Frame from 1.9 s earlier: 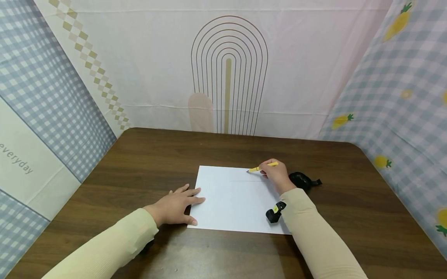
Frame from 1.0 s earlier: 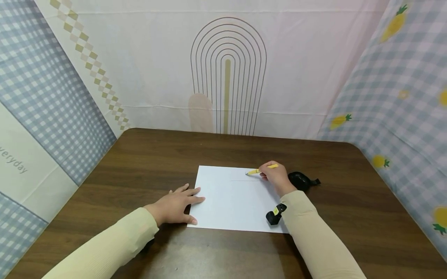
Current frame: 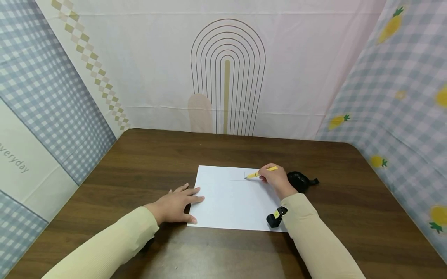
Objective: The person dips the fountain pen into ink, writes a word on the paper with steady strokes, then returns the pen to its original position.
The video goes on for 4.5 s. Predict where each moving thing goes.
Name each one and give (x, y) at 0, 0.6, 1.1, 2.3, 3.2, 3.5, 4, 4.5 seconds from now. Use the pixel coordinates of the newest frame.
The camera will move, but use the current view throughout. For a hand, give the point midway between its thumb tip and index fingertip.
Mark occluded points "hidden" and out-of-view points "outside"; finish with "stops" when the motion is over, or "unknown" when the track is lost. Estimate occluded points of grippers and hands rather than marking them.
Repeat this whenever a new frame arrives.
yellow fountain pen: (261, 173) (261, 176) (260, 178) (259, 183) (257, 188) (255, 189) (253, 191) (252, 192)
right hand: (261, 172) (261, 175) (262, 177) (261, 182) (258, 187) (256, 188) (254, 190) (253, 191)

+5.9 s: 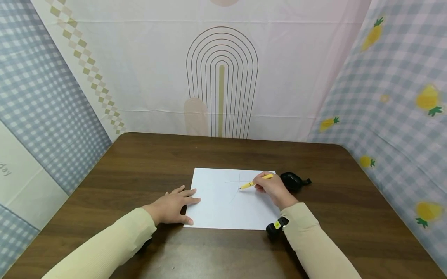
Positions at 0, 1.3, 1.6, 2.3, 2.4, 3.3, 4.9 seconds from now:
yellow fountain pen: (255, 182) (255, 177) (255, 177) (257, 178) (258, 178) (262, 182) (271, 190)
right hand: (256, 180) (256, 175) (256, 175) (258, 177) (258, 178) (263, 181) (272, 189)

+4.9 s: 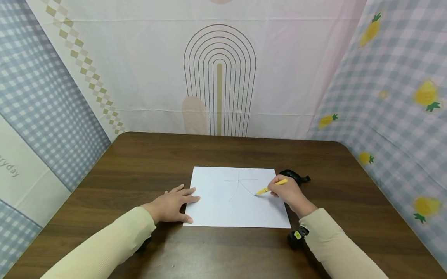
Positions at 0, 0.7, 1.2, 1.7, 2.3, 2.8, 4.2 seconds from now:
yellow fountain pen: (270, 188) (274, 190) (277, 190) (277, 191) (283, 185) (288, 182) (302, 179)
right hand: (271, 187) (275, 189) (277, 190) (278, 190) (283, 183) (288, 180) (301, 177)

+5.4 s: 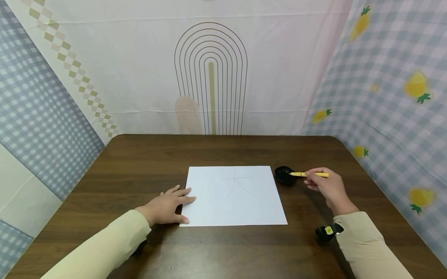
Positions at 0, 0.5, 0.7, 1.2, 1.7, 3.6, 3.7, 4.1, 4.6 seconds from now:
right hand: (308, 172) (311, 173) (311, 173) (313, 175) (314, 174) (310, 181) stops

